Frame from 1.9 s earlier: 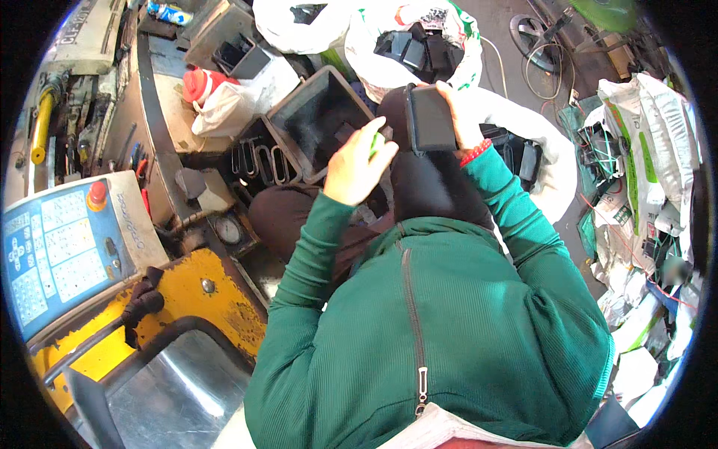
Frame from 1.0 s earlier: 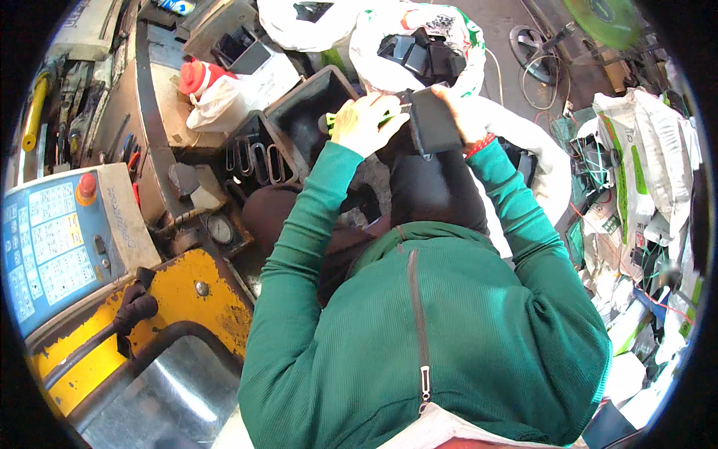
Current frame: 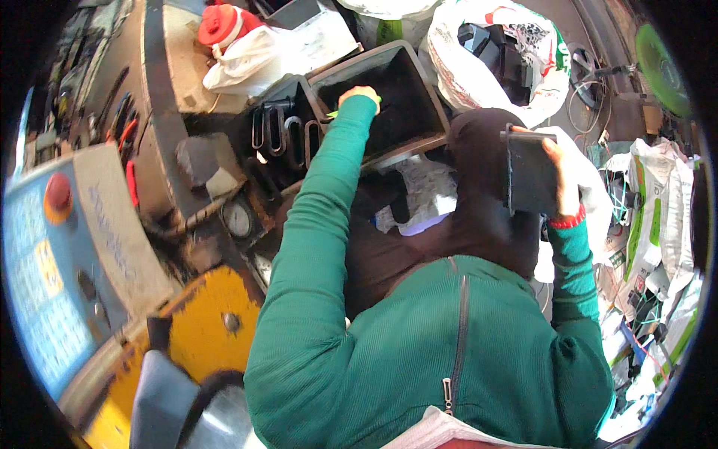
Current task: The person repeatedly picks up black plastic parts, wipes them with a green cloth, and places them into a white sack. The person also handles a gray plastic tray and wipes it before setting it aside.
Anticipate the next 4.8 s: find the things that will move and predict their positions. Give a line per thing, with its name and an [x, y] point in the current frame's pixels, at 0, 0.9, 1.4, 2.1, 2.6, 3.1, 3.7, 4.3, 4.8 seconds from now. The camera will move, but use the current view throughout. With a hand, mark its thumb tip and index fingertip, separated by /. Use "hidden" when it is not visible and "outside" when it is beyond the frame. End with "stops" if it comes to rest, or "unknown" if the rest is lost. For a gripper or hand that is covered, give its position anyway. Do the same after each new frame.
green-handled trimming knife: [339, 112] [324, 77] [432, 238] [495, 266] [457, 245] [509, 254] [490, 203] hidden hidden
black plastic sleeve part: [532, 173] [433, 136] hidden hidden hidden hidden hidden hidden hidden
black plastic sleeve part: hidden [361, 81] [501, 244] [541, 250] [532, 220] [518, 206] [521, 201] hidden hidden
plain white sack of black parts: [583, 202] [583, 202] [583, 202] [583, 202] [583, 202] [583, 202] [583, 202] [583, 202] [537, 194]
left hand: [373, 104]/[366, 101] [349, 84]/[332, 77] [470, 246]/[464, 216] [518, 278]/[517, 245] [475, 216]/[471, 196] [518, 260]/[510, 245] [506, 205]/[491, 193] [501, 167]/[491, 156] [495, 108]/[486, 105]
right hand: [545, 142]/[518, 136] [423, 124]/[422, 103] [524, 282]/[513, 230] [559, 249]/[569, 216] [532, 235]/[545, 198] [513, 232]/[530, 195] [515, 223]/[532, 190] [589, 145]/[609, 119] [573, 240]/[558, 236]

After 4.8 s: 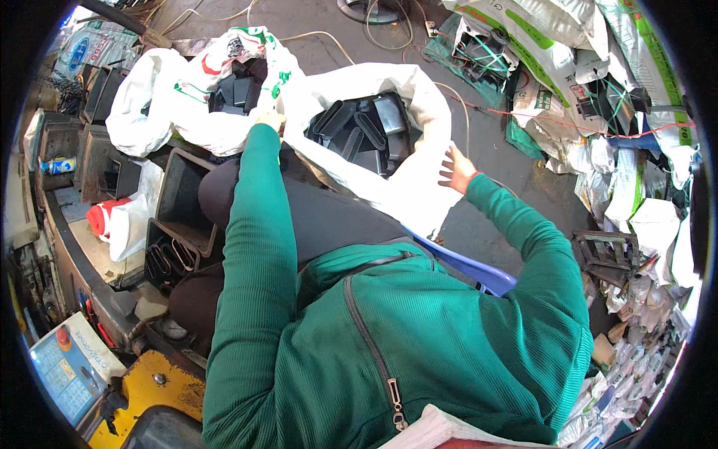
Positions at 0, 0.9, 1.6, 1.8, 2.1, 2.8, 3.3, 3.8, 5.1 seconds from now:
green-handled trimming knife: hidden [260, 142] [302, 104] [306, 86] [314, 92] [355, 102] [359, 130] [364, 158] [155, 169]
plain white sack of black parts: [366, 140] [407, 147] [405, 157] [408, 147] [409, 143] [422, 151] [477, 182] [479, 201] hidden
left hand: [282, 113]/[279, 117] [300, 118]/[291, 109] [332, 107]/[333, 97] [340, 78]/[334, 71] [348, 90]/[337, 82] [366, 109]/[353, 101] [407, 138]/[395, 130] [411, 170]/[397, 170] [114, 215]/[106, 225]
right hand: [451, 143]/[445, 153] [506, 170]/[504, 164] [449, 145]/[460, 117] [473, 103]/[478, 92] [415, 208]/[402, 183] [475, 153]/[476, 154] [538, 205]/[535, 195] [538, 217]/[557, 198] [156, 189]/[152, 181]

